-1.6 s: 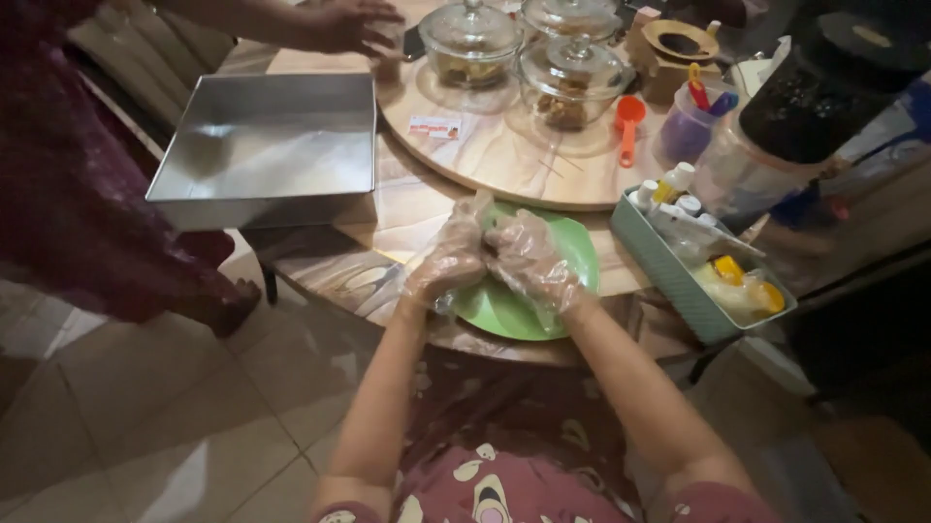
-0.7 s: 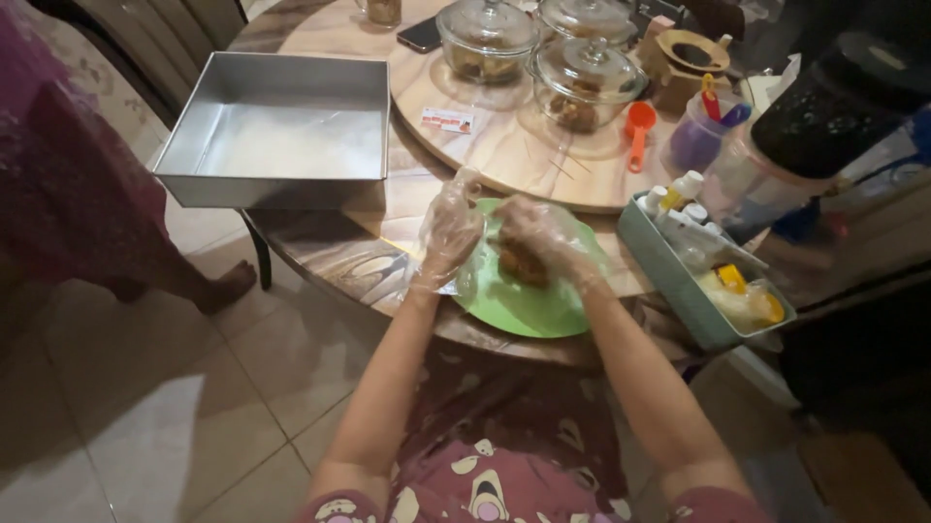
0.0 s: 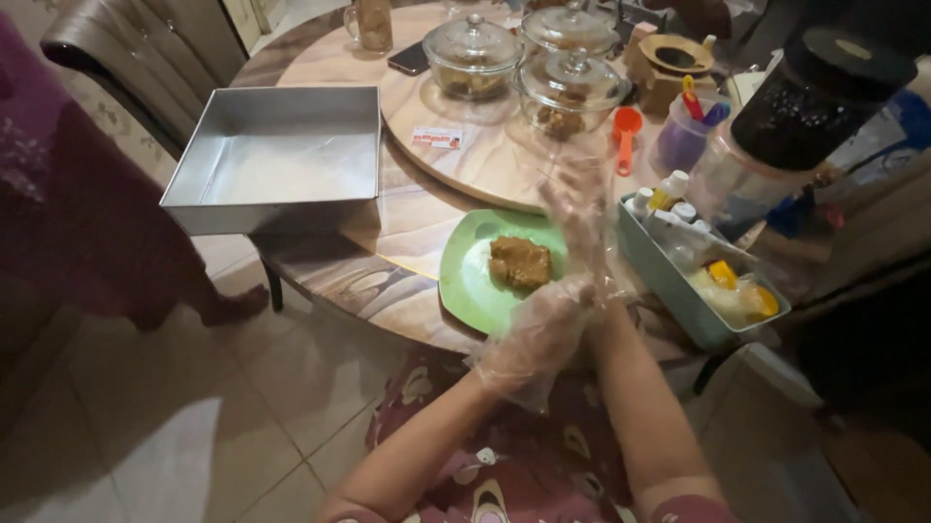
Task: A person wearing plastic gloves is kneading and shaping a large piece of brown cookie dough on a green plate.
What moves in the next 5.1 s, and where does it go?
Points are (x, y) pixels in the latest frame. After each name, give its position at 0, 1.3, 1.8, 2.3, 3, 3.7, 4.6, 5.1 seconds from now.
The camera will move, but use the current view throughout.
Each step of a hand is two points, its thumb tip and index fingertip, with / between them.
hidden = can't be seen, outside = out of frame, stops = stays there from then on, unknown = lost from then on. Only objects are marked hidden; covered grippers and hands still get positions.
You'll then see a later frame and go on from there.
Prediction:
brown cookie dough: (519, 263) (498, 266) (503, 263) (531, 268) (516, 255) (539, 246) (514, 239) (526, 224)
square metal baking pan: (281, 158) (279, 192) (292, 222) (292, 220) (294, 227) stops
left hand: (588, 304)/(584, 300) (353, 257)/(356, 259) (388, 285)/(379, 285) (389, 287)/(395, 284) (421, 290)/(411, 262) (573, 281)/(532, 235) (510, 224)/(506, 223) (527, 239)/(521, 220)
right hand: (550, 199)/(568, 167) (484, 261)/(489, 265) (490, 255)/(500, 265) (521, 260)/(526, 269) (490, 258)/(502, 239) (530, 204)/(538, 201) (480, 269)/(485, 223) (513, 220)/(530, 199)

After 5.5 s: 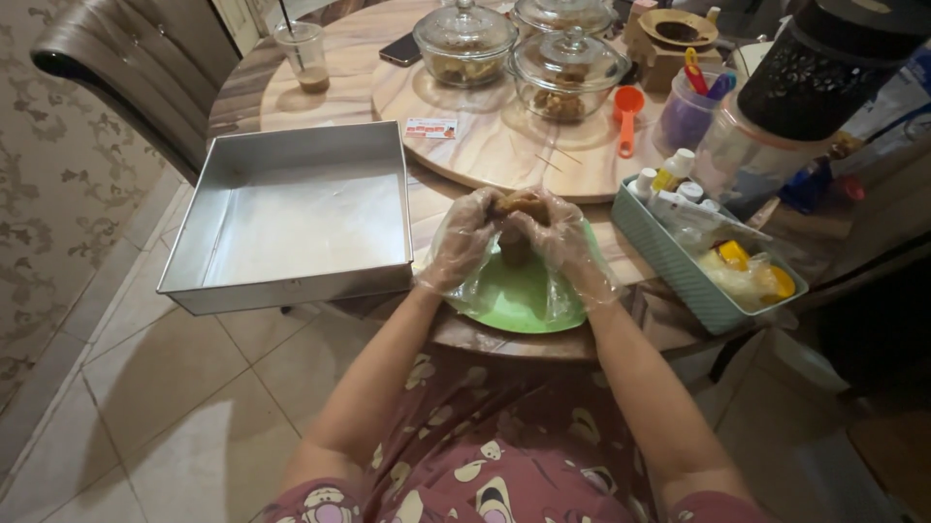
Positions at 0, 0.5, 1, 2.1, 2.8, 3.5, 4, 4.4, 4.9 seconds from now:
brown cookie dough: (519, 219) (534, 208) (528, 213) (531, 222) (552, 221) (517, 222) (534, 217) (535, 193) (511, 214)
left hand: (503, 227)/(514, 213) (535, 237)/(524, 216) (530, 246)/(535, 222) (528, 234)/(503, 181) (540, 270)/(535, 193) (523, 208)/(505, 173) (530, 239)/(513, 179) (539, 243)/(523, 187) (498, 202)/(495, 185)
right hand: (496, 218)/(499, 202) (539, 186)/(534, 174) (495, 226)/(502, 205) (485, 231)/(495, 203) (556, 177)/(555, 197) (489, 237)/(496, 178) (542, 161)/(537, 184) (580, 150)/(545, 145) (510, 219)/(500, 187)

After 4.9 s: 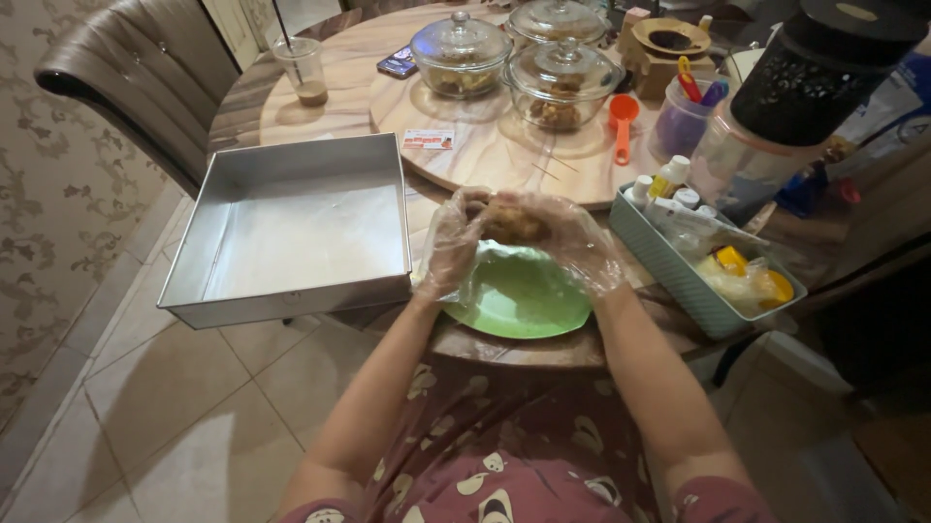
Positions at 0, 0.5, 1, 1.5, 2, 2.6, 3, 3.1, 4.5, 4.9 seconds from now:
brown cookie dough: (511, 222) (520, 237) (531, 215) (536, 210) (534, 237) (506, 211) (505, 216) (505, 218) (499, 205) (496, 226)
left hand: (497, 210)/(494, 194) (509, 213)/(513, 195) (547, 252)/(503, 162) (530, 248)/(494, 167) (553, 275)/(535, 180) (541, 229)/(520, 189) (503, 207)/(496, 201) (501, 210)/(499, 200) (532, 219)/(512, 184) (516, 225)/(513, 218)
right hand: (509, 227)/(499, 196) (502, 236)/(501, 205) (532, 184)/(523, 199) (544, 170)/(531, 169) (530, 181)/(523, 196) (549, 197)/(513, 182) (491, 231)/(499, 167) (475, 248)/(490, 176) (513, 192)/(502, 193) (474, 267)/(480, 183)

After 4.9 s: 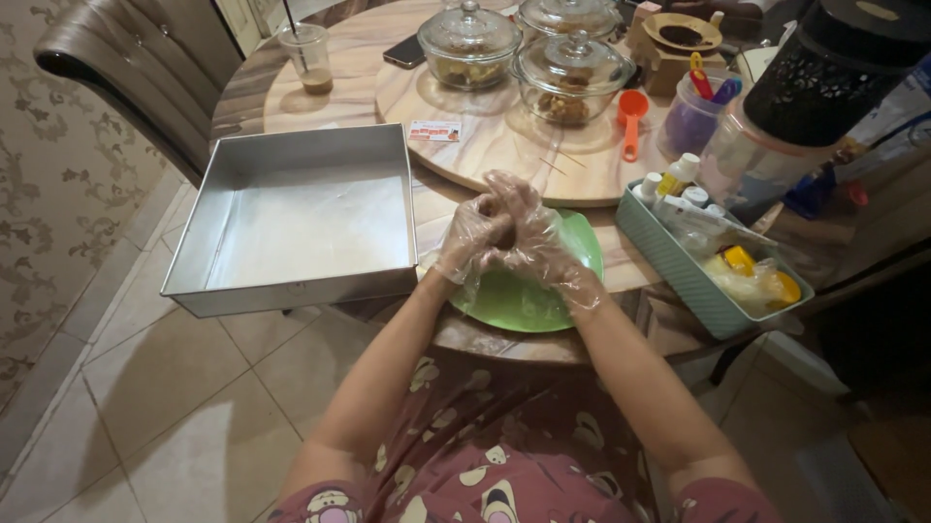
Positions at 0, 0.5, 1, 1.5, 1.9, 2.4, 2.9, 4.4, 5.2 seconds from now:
brown cookie dough: (500, 219) (509, 217) (549, 213) (524, 204) (498, 194) (520, 209) (530, 216) (521, 228) (539, 201)
left hand: (520, 219)/(517, 212) (511, 206)/(512, 210) (487, 185)/(505, 194) (547, 246)/(517, 157) (527, 215)/(502, 164) (529, 208)/(525, 201) (537, 233)/(525, 196) (529, 187)/(523, 203) (479, 166)/(542, 177)
right hand: (478, 261)/(485, 175) (483, 240)/(498, 173) (550, 178)/(548, 190) (575, 159)/(520, 164) (556, 170)/(520, 158) (540, 180)/(527, 165) (483, 245)/(507, 169) (568, 163)/(516, 165) (529, 192)/(535, 166)

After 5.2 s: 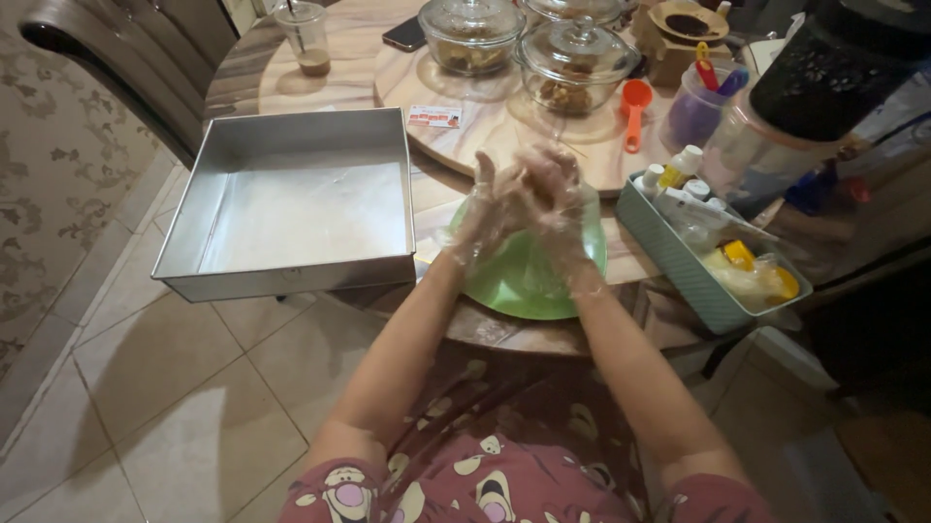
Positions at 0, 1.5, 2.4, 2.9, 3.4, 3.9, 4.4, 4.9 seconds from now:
brown cookie dough: (538, 186) (518, 222) (553, 196) (519, 210) (512, 223) (518, 207) (546, 217) (523, 219)
left hand: (478, 150)/(542, 163) (528, 205)/(512, 184) (476, 153)/(502, 156) (513, 169)/(535, 182) (506, 184)/(507, 190) (441, 158)/(512, 161) (486, 164)/(531, 176) (518, 180)/(537, 191)
right hand: (528, 177)/(535, 150) (585, 154)/(563, 147) (537, 178)/(544, 174) (569, 163)/(558, 154) (508, 198)/(515, 188) (484, 215)/(493, 193) (543, 173)/(541, 185) (557, 166)/(543, 149)

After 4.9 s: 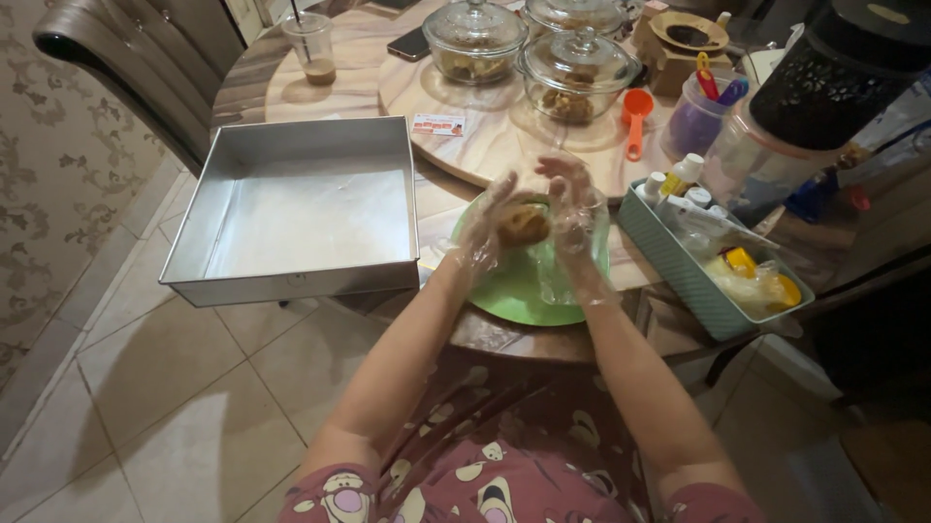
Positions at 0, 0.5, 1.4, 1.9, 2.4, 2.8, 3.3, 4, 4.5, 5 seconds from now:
brown cookie dough: (522, 225) (517, 231) (538, 219) (540, 257) (536, 273) (551, 279) (530, 208) (529, 221) (557, 213) (530, 192)
left hand: (517, 186)/(536, 198) (525, 215)/(521, 202) (456, 163)/(509, 158) (532, 195)/(537, 203) (594, 286)/(565, 258) (579, 288)/(564, 285) (552, 184)/(532, 198) (507, 149)/(562, 198) (581, 263)/(575, 188) (558, 215)/(536, 172)
right hand: (555, 173)/(542, 156) (556, 179)/(550, 161) (513, 200)/(513, 203) (570, 172)/(551, 180) (641, 156)/(616, 166) (631, 158)/(610, 173) (599, 175)/(579, 165) (496, 235)/(508, 197) (554, 184)/(543, 180) (565, 169)/(524, 177)

